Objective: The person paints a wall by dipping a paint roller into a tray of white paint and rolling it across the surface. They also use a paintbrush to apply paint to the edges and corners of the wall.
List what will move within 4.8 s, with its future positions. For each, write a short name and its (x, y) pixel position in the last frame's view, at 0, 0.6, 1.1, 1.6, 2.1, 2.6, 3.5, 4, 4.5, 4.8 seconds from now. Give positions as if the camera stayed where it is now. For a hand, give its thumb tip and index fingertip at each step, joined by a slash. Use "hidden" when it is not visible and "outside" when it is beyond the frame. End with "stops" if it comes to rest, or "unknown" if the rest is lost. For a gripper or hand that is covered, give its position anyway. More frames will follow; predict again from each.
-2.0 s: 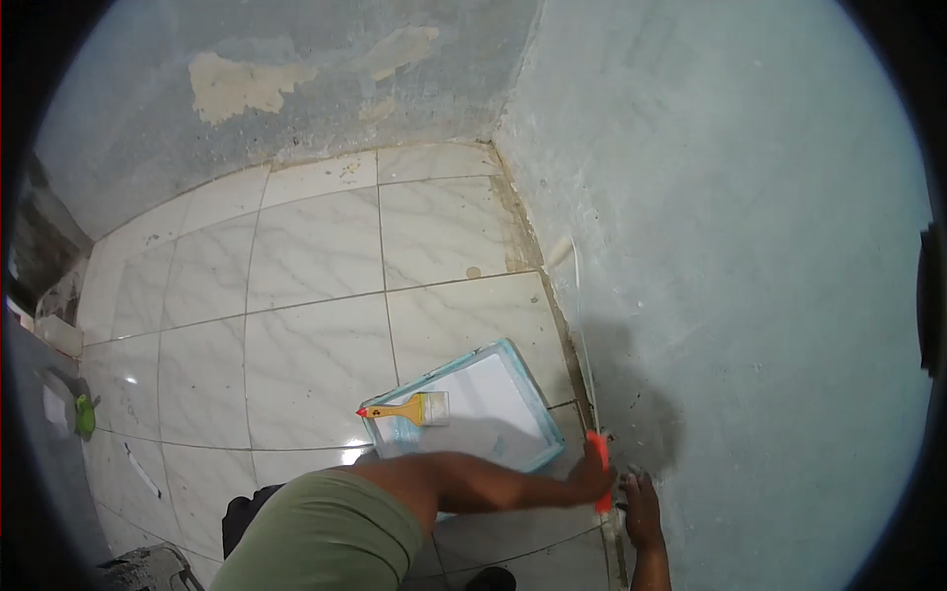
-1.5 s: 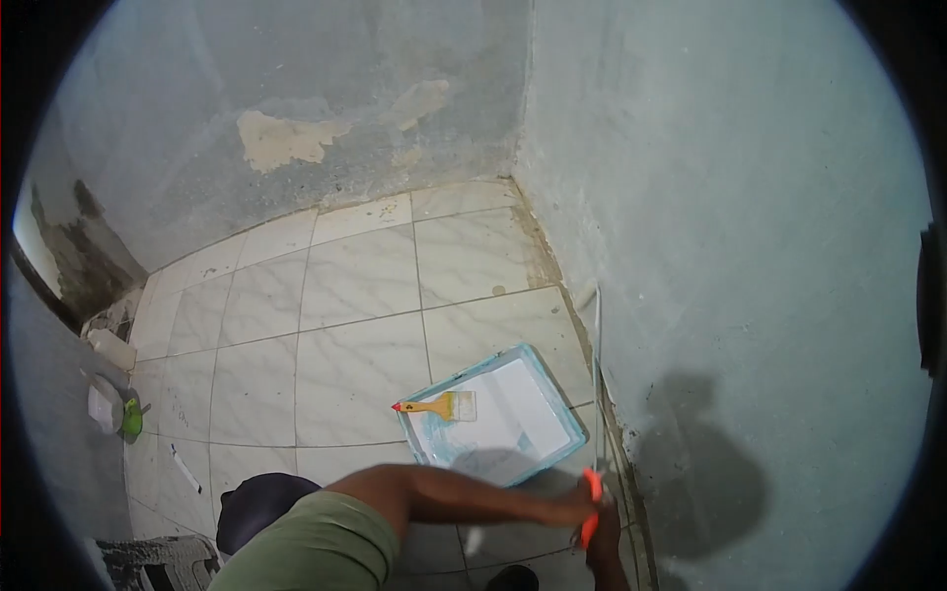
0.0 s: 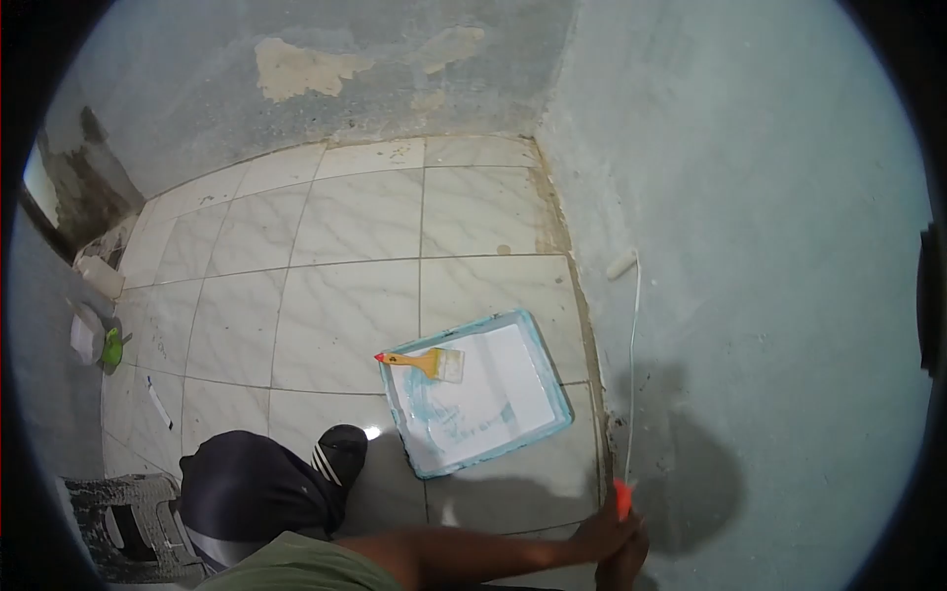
paint roller with orange handle: (630, 396) (589, 244) (563, 169) (638, 375) (647, 457) (652, 536) (631, 560) (620, 559) (618, 518) outside
left hand: (638, 513)/(622, 488) (549, 343)/(532, 327) (433, 306)/(426, 303) (621, 476)/(614, 472) (599, 567)/(585, 566) outside outside outside (488, 525)/(490, 515) (312, 369)/(310, 365)
right hand: (647, 525)/(635, 518) (597, 302)/(591, 313) (571, 189)/(567, 199) (647, 478)/(642, 465) (622, 577)/(626, 562) outside outside outside outside unknown

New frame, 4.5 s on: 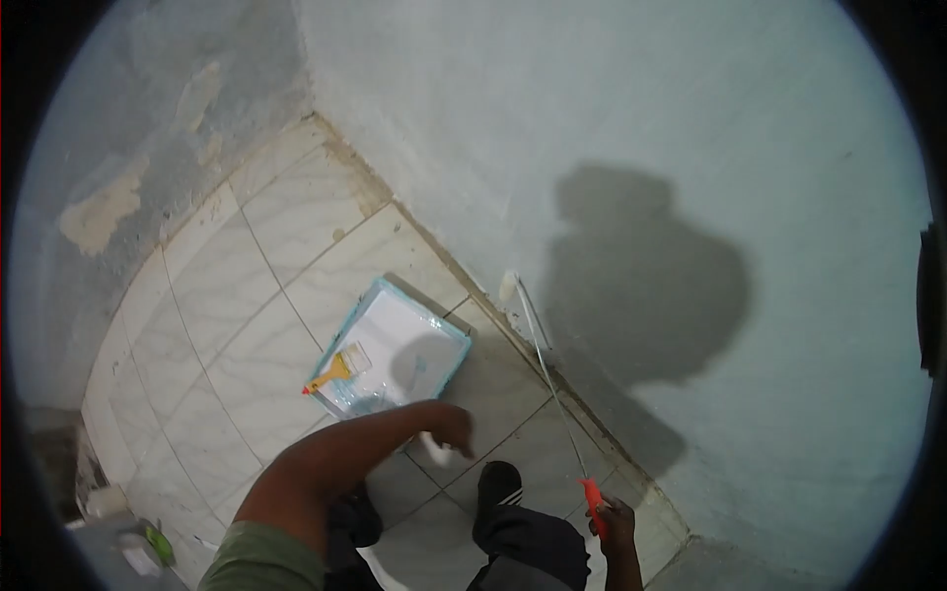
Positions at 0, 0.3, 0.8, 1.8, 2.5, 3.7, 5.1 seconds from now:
paint roller with orange handle: (556, 399) (603, 546) outside outside (235, 509) (360, 488) (332, 533)
blue paint tray: (392, 355) (392, 355) (392, 355) (392, 355) (392, 355) (432, 446) (399, 538)
left hand: (459, 462)/(458, 452) (270, 442)/(267, 439) (210, 518)/(215, 514) unknown
right hand: (599, 508)/(596, 497) outside outside unknown

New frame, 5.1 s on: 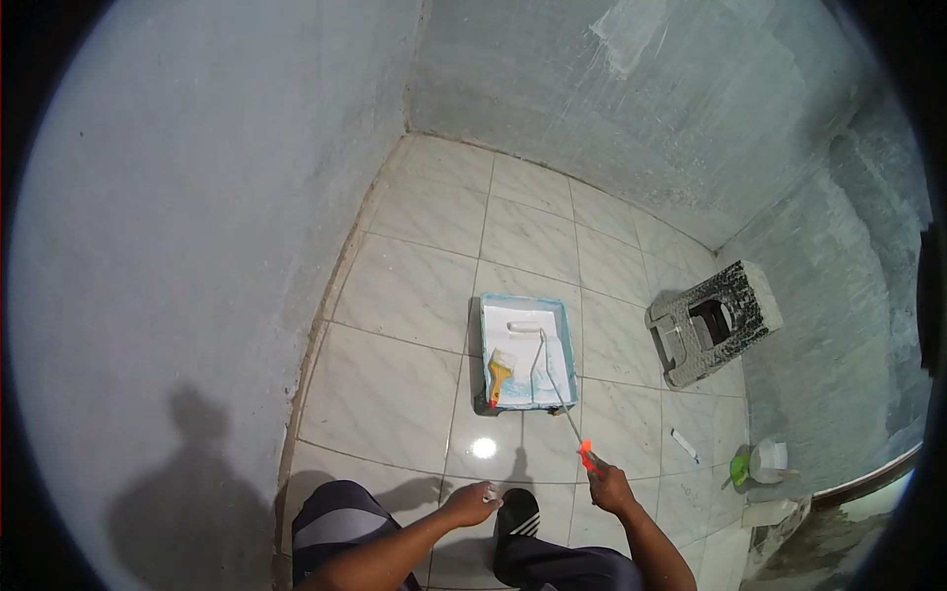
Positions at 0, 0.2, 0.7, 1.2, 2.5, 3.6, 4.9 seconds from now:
paint roller with orange handle: (561, 399) (558, 389) (538, 409) (545, 426) (546, 415) (580, 437) (560, 441)
left hand: (501, 501)/(493, 488) (491, 497)/(482, 481) (474, 502)/(466, 484) (493, 512)/(487, 495) (478, 505)/(472, 490) (491, 506)/(484, 489) (490, 505)/(483, 490)
right hand: (590, 471)/(587, 452) (586, 463)/(585, 443) (560, 485)/(563, 462) (569, 509)/(570, 489) (564, 494)/(566, 477) (577, 545)/(592, 530) (585, 550)/(600, 537)

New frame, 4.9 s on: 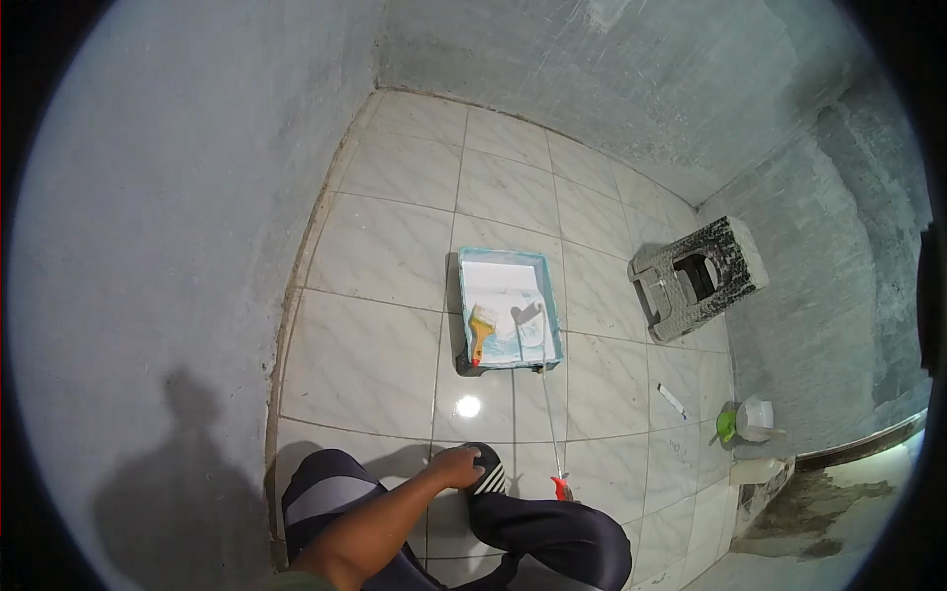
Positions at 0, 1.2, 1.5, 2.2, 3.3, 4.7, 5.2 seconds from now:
paint roller with orange handle: (547, 399) (566, 313) (433, 259) (301, 401) (308, 291) (272, 407) (268, 403)
left hand: (482, 470)/(474, 455) (482, 455)/(475, 434) (425, 382)/(413, 361) (435, 411)/(428, 390) (366, 426)/(353, 407) (398, 440)/(385, 417) (393, 444)/(381, 422)
right hand: (581, 511)/(595, 497) (595, 426)/(600, 407) (465, 352)/(474, 329) (331, 468)/(334, 452) (310, 347)/(313, 334) (305, 512)/(311, 495) (296, 508)/(304, 484)

